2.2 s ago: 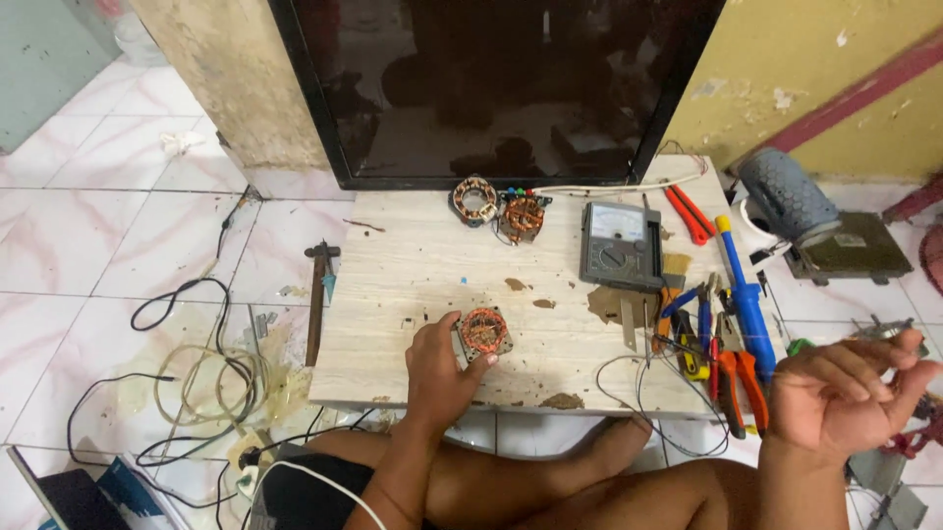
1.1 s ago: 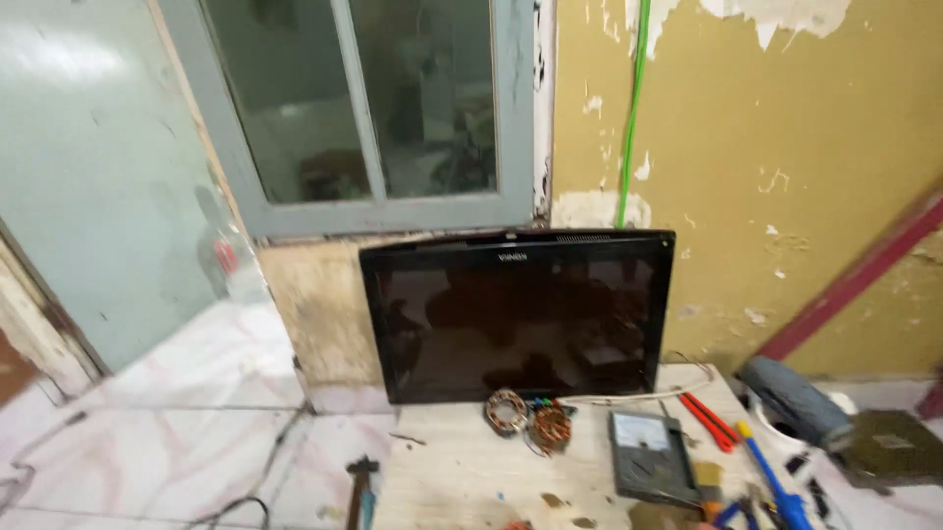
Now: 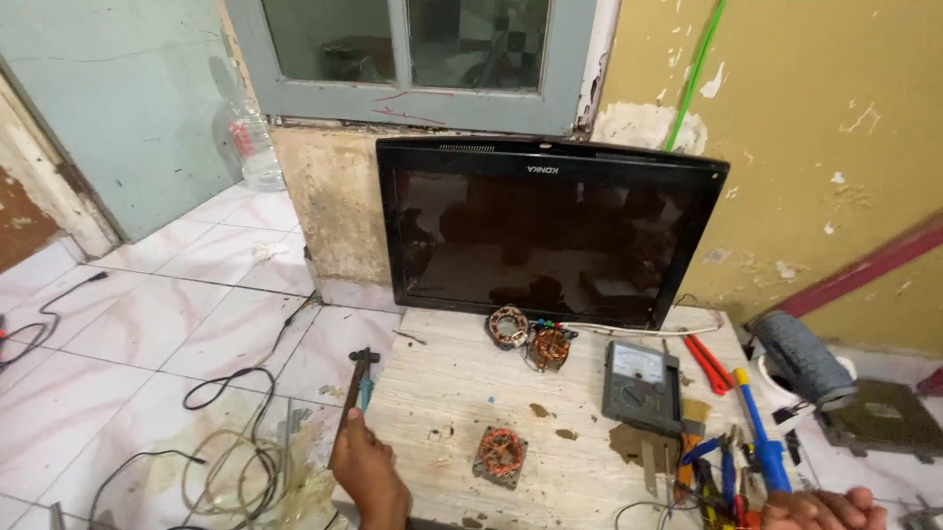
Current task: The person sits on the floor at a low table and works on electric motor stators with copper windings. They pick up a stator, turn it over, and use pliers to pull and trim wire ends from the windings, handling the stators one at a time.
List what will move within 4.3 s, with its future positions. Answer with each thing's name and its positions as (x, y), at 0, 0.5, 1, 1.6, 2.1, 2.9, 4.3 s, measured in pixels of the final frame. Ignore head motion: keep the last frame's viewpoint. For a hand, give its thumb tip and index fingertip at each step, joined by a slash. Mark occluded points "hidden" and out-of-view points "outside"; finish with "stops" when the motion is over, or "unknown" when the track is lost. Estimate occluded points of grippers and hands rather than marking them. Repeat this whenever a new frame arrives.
left hand: (349, 417)/(366, 443) (512, 488)/(504, 450) (483, 470)/(492, 483) (484, 457)/(495, 470) (379, 424)/(386, 415) (273, 449)/(271, 436) (393, 426)/(405, 432)
right hand: (865, 495)/(850, 487) (669, 521)/outside (674, 508)/(657, 518) (683, 522)/(670, 515) (862, 486)/(839, 472) outside (722, 475)/(693, 471)

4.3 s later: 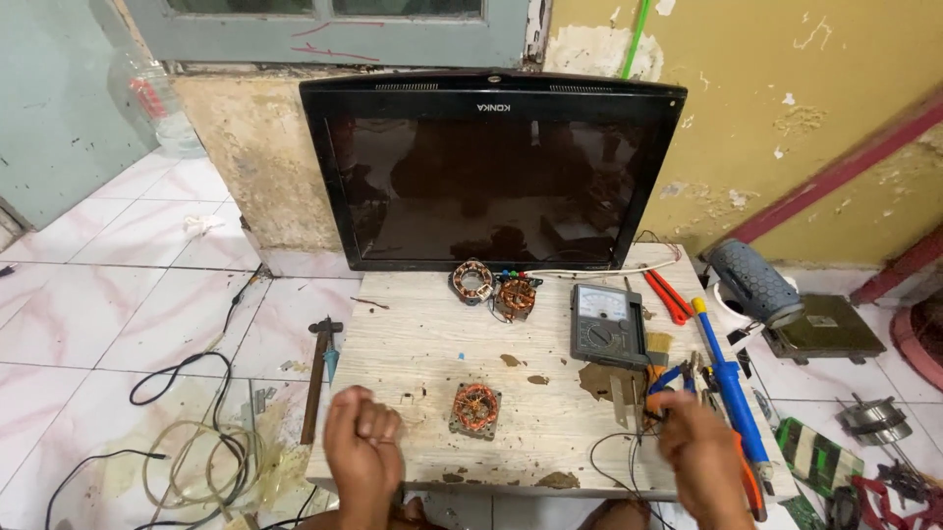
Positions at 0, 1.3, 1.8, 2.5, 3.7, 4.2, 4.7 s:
left hand: (352, 396)/(365, 401) (495, 519)/outside (452, 446)/(454, 436) (455, 441)/(448, 438) (473, 470)/(473, 454) (476, 469)/(473, 464) (482, 481)/(484, 480)
right hand: (682, 405)/(655, 404) (553, 446)/(538, 455) (589, 449)/(576, 463) (548, 480)/(540, 486) (489, 480)/(488, 476) (524, 461)/(520, 463) (510, 487)/(508, 491)

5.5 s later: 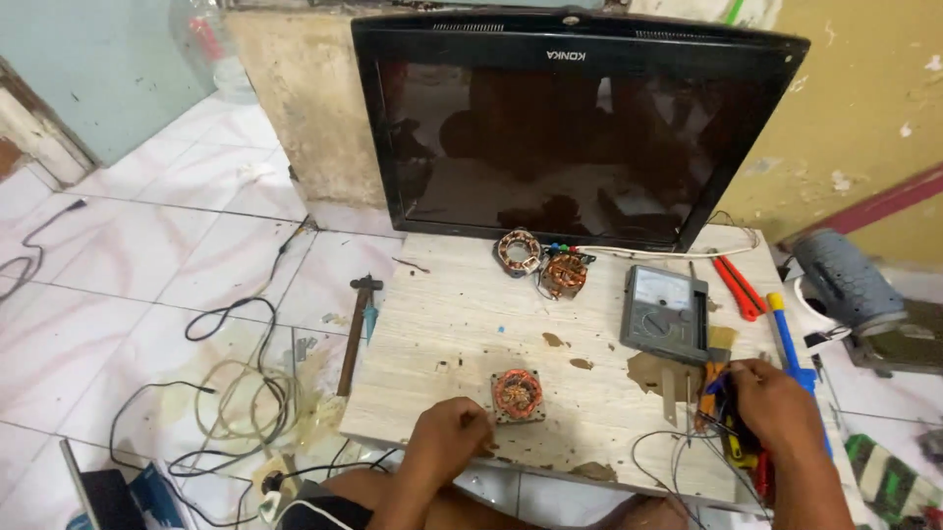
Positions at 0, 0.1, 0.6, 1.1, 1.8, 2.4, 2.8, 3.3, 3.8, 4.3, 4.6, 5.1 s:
square stator with orange copper windings: (517, 395) (517, 395) (517, 395) (517, 395) (517, 395) (517, 395) (517, 395) (517, 395) (518, 416) stops
blue-handled cutting pliers: (725, 377) (721, 377) (798, 349) (570, 444) (528, 450) (529, 453) (605, 404) (624, 403) (623, 415) (622, 399) stops
left hand: (485, 426)/(487, 437) (485, 426)/(487, 436) (480, 441)/(487, 434) (478, 431)/(482, 428) (482, 445)/(489, 409) (487, 448)/(489, 409) (434, 375)/(430, 363) (478, 418)/(490, 359) (541, 461)/(509, 375) (537, 453)/(518, 379) stops
right hand: (739, 370)/(738, 372) (735, 367)/(737, 374) (787, 361)/(816, 354) (577, 421)/(556, 431) (521, 457)/(530, 482) (523, 458)/(536, 487) (617, 415)/(600, 429) (615, 419)/(633, 409) (590, 428)/(592, 413) (560, 444)/(561, 434) (561, 444)/(558, 437) (563, 447)/(553, 433)

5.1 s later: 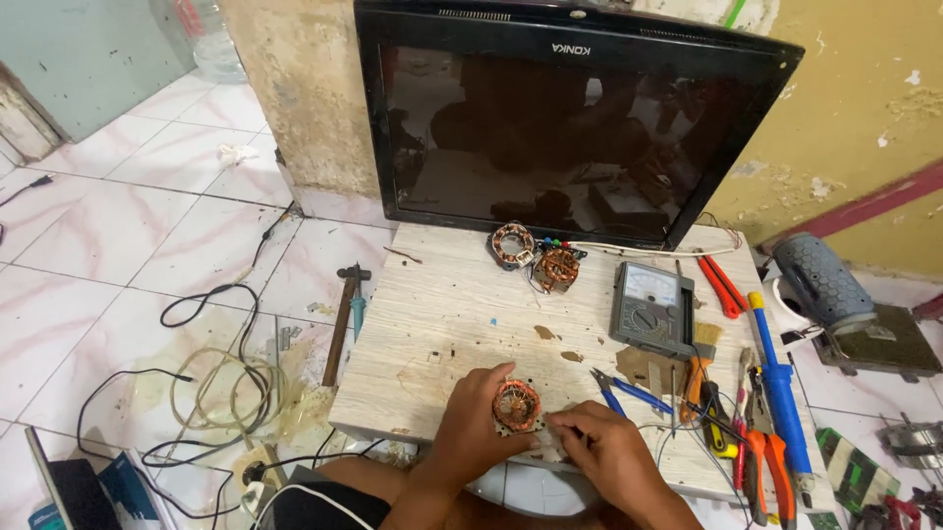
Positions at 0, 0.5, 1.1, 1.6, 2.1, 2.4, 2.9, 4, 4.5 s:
blue-handled cutting pliers: (620, 390) (620, 390) (620, 390) (620, 390) (620, 390) (620, 390) (618, 393) (615, 398) (590, 416)
left hand: (534, 443)/(514, 368) (508, 413)/(511, 397) (495, 390)/(500, 389) (519, 406)/(517, 401) (521, 400)/(520, 404) (471, 371)/(480, 367) (362, 352)/(353, 339) (520, 410)/(522, 405) (524, 438)/(523, 416)
right hand: (561, 437)/(551, 423) (551, 435)/(548, 426) (552, 433)/(549, 421) (558, 434)/(552, 422) (555, 431)/(550, 421) (628, 390)/(625, 387) (618, 423)/(628, 417) (602, 407)/(598, 408) (581, 431)/(586, 429)

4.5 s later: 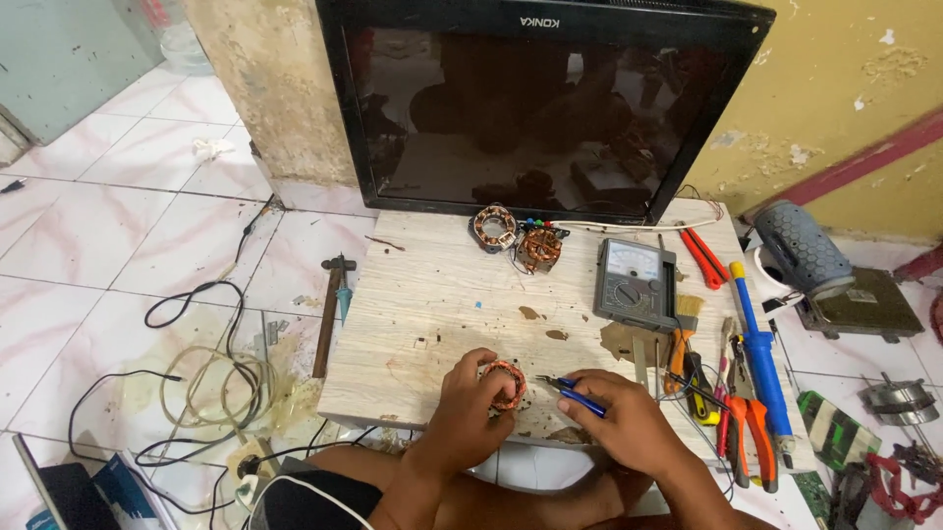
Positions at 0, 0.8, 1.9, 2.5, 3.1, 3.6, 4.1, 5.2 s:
blue-handled cutting pliers: (573, 393) (572, 395) (564, 411) (559, 423) (548, 419) (557, 408) (554, 408) (557, 400)
left hand: (510, 419)/(507, 398) (508, 405)/(503, 407) (532, 415)/(519, 365) (522, 420)/(520, 352) (522, 418)/(515, 349) stops
right hand: (565, 409)/(571, 407) (563, 411)/(568, 410) (569, 406)/(564, 433) (559, 410)/(559, 442) (553, 410)/(560, 455) (558, 411)/(568, 445) (552, 409)/(571, 447) (546, 410)/(550, 410)

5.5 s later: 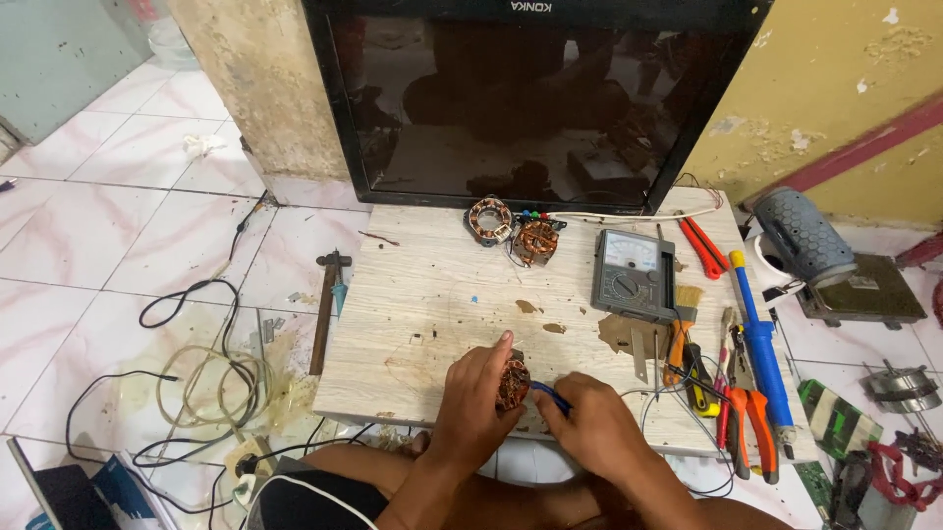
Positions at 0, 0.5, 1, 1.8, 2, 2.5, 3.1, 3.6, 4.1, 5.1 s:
blue-handled cutting pliers: (551, 393) (556, 389) (545, 394) (608, 383) stops
left hand: (519, 409)/(511, 336) (521, 410)/(510, 336) (520, 408)/(507, 336) (521, 407)/(508, 339) (528, 402)/(510, 339) (524, 407)/(506, 336) (517, 407)/(482, 328) (445, 360)/(419, 327) (516, 391)/(506, 381) (524, 402)/(510, 386)
right hand: (541, 400)/(558, 416) (551, 408)/(560, 405) (541, 414)/(542, 398) (519, 410)/(524, 398) (510, 411)/(512, 398) (504, 407)/(506, 409) (548, 390)/(550, 369) (516, 430)/(527, 338) (506, 425)/(528, 366) (529, 433)/(525, 380)

